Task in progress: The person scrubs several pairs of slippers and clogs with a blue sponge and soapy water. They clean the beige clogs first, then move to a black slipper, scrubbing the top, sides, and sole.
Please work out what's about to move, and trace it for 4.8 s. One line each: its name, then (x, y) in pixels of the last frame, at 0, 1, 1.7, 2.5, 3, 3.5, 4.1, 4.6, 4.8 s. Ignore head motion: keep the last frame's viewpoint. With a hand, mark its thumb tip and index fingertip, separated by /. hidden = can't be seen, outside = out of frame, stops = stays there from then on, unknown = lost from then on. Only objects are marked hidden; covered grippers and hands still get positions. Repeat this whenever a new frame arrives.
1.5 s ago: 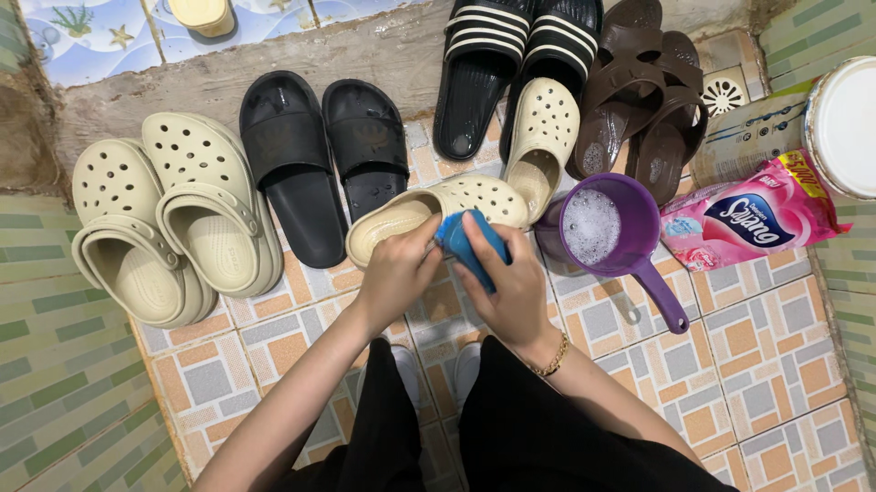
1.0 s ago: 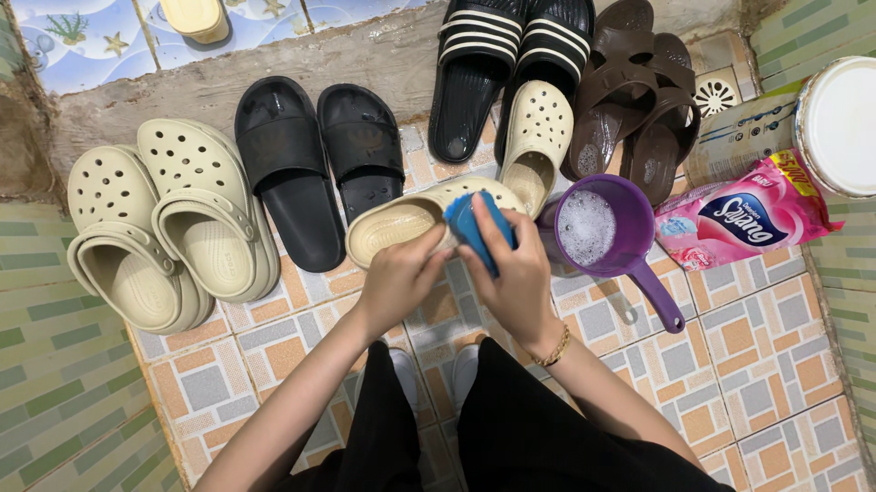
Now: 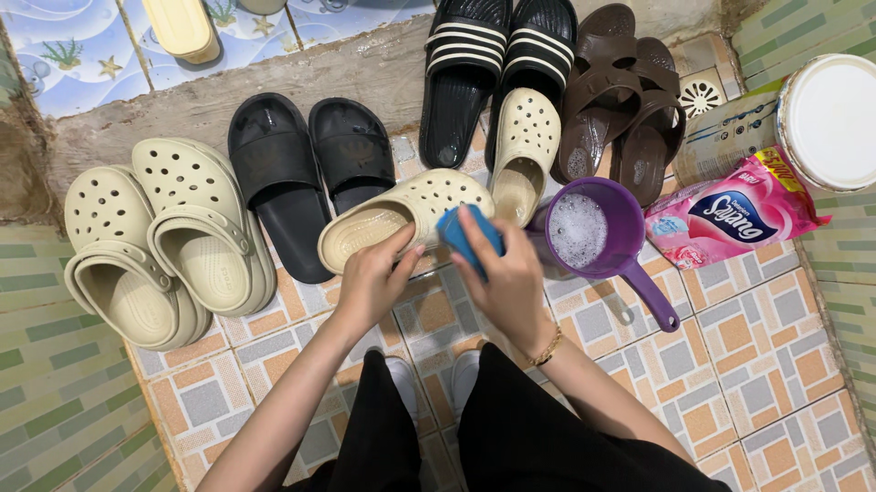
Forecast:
blue scrub brush: (469, 236) (458, 237) (463, 238) (473, 247) (466, 247) (459, 241) (486, 236) (457, 261) (473, 240)
small cream clog: (407, 220) (416, 211) (386, 235) (396, 248) (405, 266) (426, 257) stops
left hand: (422, 250)/(417, 228) (428, 251)/(433, 224) (407, 248)/(396, 238) (422, 250)/(390, 216) (428, 260)/(407, 230) (430, 252)/(410, 210) (430, 270)/(409, 234) (437, 269)/(419, 215) (437, 269)/(424, 222)
right hand: (453, 257)/(463, 211) (441, 258)/(453, 205) (458, 250)/(466, 209) (476, 236)/(476, 217) (461, 248)/(468, 210) (441, 264)/(453, 217) (465, 251)/(481, 205) (440, 287)/(443, 244) (456, 258)/(466, 213)

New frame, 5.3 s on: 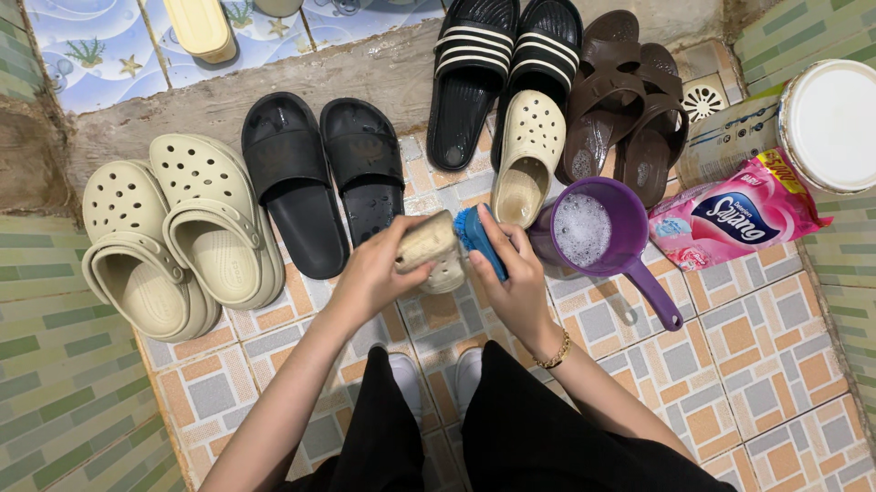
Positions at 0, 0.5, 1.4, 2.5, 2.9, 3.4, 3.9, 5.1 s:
blue scrub brush: (479, 242) (479, 238) (466, 239) (488, 253) (497, 253) (499, 270) (520, 198) (392, 217)
small cream clog: (431, 250) (435, 258) (428, 261) (440, 250) (448, 259) (455, 230) (473, 150) (471, 136)
left hand: (435, 264)/(421, 220) (439, 274)/(427, 227) (440, 275)/(425, 227) (451, 244)/(438, 195) (439, 248)/(429, 218) (432, 202)/(421, 195) (455, 202)/(440, 174) (359, 222)/(346, 192)
right hand: (471, 254)/(482, 208) (470, 252)/(480, 202) (460, 256)/(468, 207) (467, 255)/(486, 224) (475, 252)/(500, 211) (475, 266)/(494, 244) (494, 200)/(526, 167) (377, 227)/(394, 184)

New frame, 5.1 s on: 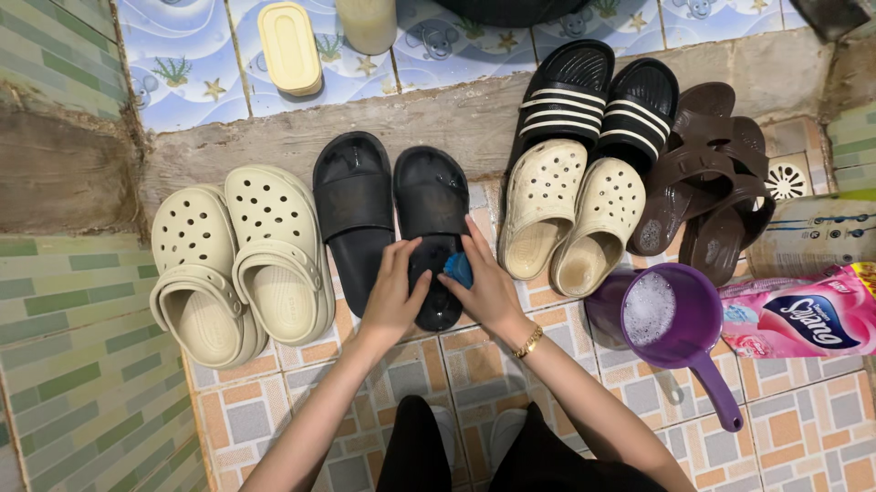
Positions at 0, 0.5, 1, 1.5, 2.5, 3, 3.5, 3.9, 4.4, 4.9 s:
blue scrub brush: (458, 271) (488, 311) (533, 334) (594, 354) (630, 285) (656, 300) (661, 288) (639, 299) (658, 301) (638, 351)
plain black slide slipper: (433, 232) (440, 283) (480, 298) (550, 302) (576, 314) stops
left hand: (427, 275)/(417, 241) (422, 282)/(417, 232) (462, 314)/(471, 254) (544, 327)/(555, 261) (645, 325)/(654, 276) (634, 306)/(641, 276) (588, 277)/(593, 261) (624, 305)/(626, 282) (608, 305)/(616, 286) (556, 320)/(560, 317)
right hand: (443, 279)/(463, 235) (468, 307)/(479, 284) (507, 319)/(526, 286) (569, 338)/(604, 307) (624, 311)/(652, 282) (638, 315)/(671, 284) (633, 307)/(667, 266) (649, 323)/(654, 283) (638, 316)/(680, 283) (616, 382)/(619, 338)

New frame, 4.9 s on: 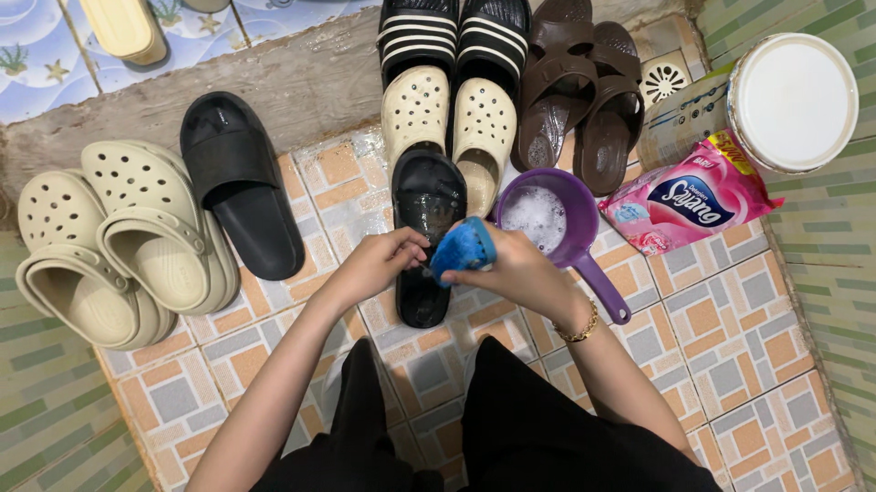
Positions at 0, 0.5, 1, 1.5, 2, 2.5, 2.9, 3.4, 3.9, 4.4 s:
blue scrub brush: (463, 250) (525, 215) (518, 209) (459, 178) (476, 225) (491, 226) (462, 221) (419, 228) (441, 231) (486, 237)
purple plastic water dipper: (545, 220) (545, 220) (545, 220) (545, 220) (545, 220) (534, 221) (524, 227) (508, 181) (545, 177) (543, 219)
left hand: (419, 247)/(427, 245) (476, 229)/(481, 211) (464, 226)/(471, 204) (407, 202)/(409, 176) (477, 259)/(473, 188) (497, 249)/(488, 199) (470, 242)/(455, 199) (431, 224)/(415, 197) (454, 228)/(441, 200) (502, 237)/(491, 213)
right hand: (444, 283)/(447, 243) (527, 238)/(533, 193) (498, 224)/(518, 199) (439, 196)/(461, 152) (474, 241)/(483, 211) (560, 227)/(596, 230) (549, 258)/(552, 282) (519, 232)/(544, 238) (560, 224)/(562, 247) (568, 254)/(562, 280)

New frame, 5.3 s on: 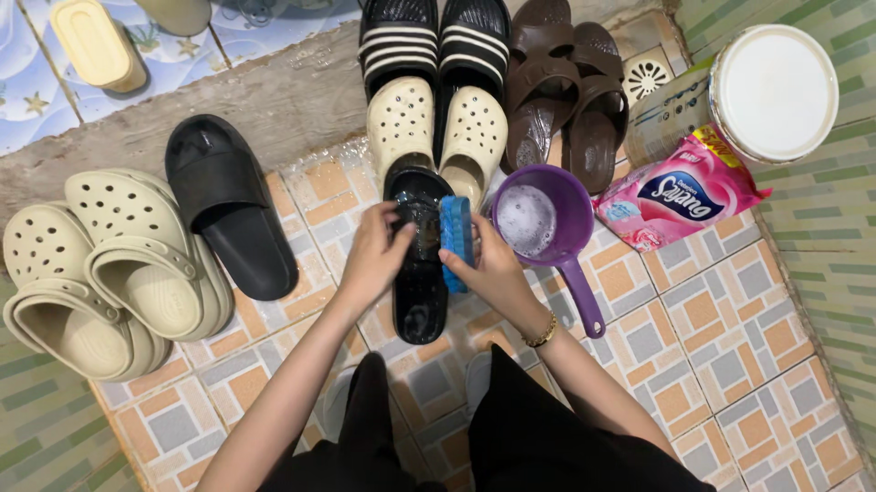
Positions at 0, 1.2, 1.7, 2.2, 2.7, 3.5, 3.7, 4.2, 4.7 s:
blue scrub brush: (456, 243) (378, 242) (353, 241) (384, 226) (401, 225) (402, 228) (408, 234) (419, 247) (424, 249)
plain black slide slipper: (419, 253) (372, 240) (353, 243) (369, 251) (372, 247) (378, 250) (362, 252) (339, 286) (327, 284)
left hand: (409, 228)/(390, 208) (345, 215)/(362, 204) (313, 224)/(335, 207) (325, 235)/(349, 221) (332, 235)/(351, 219) (338, 238)/(356, 221) (324, 222)/(331, 204) (380, 228)/(379, 225) (385, 296)/(389, 261)
right hand: (445, 258)/(469, 218) (375, 271)/(374, 217) (353, 272)/(338, 224) (378, 252)/(372, 202) (392, 245)/(390, 198) (392, 251)/(391, 204) (404, 254)/(417, 200) (413, 254)/(428, 227) (414, 251)/(431, 235)

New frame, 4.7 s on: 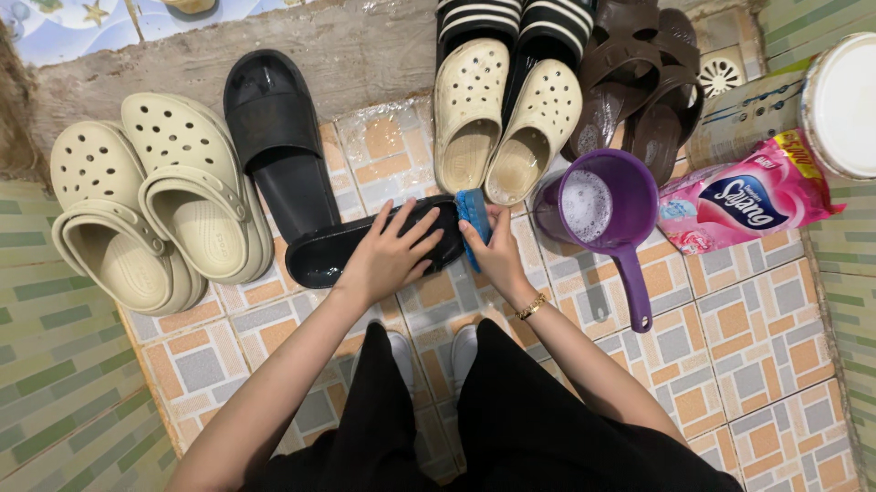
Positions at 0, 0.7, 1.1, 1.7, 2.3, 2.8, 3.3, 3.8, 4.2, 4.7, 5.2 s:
blue scrub brush: (472, 223) (452, 205) (447, 212) (445, 203) (455, 199) (457, 200) (456, 240) (448, 233) (448, 204) (441, 195) (455, 225)
left hand: (429, 265)/(438, 230) (422, 276)/(418, 223) stops
right hand: (464, 223)/(481, 210) (444, 225)/(441, 190) (443, 233)/(433, 203) (438, 224)/(435, 193) (458, 220)/(443, 190) (455, 220)/(445, 192) (450, 264)/(442, 230) (442, 258)/(436, 227) (439, 226)/(437, 194) (435, 217)/(429, 186) (449, 249)/(446, 218)

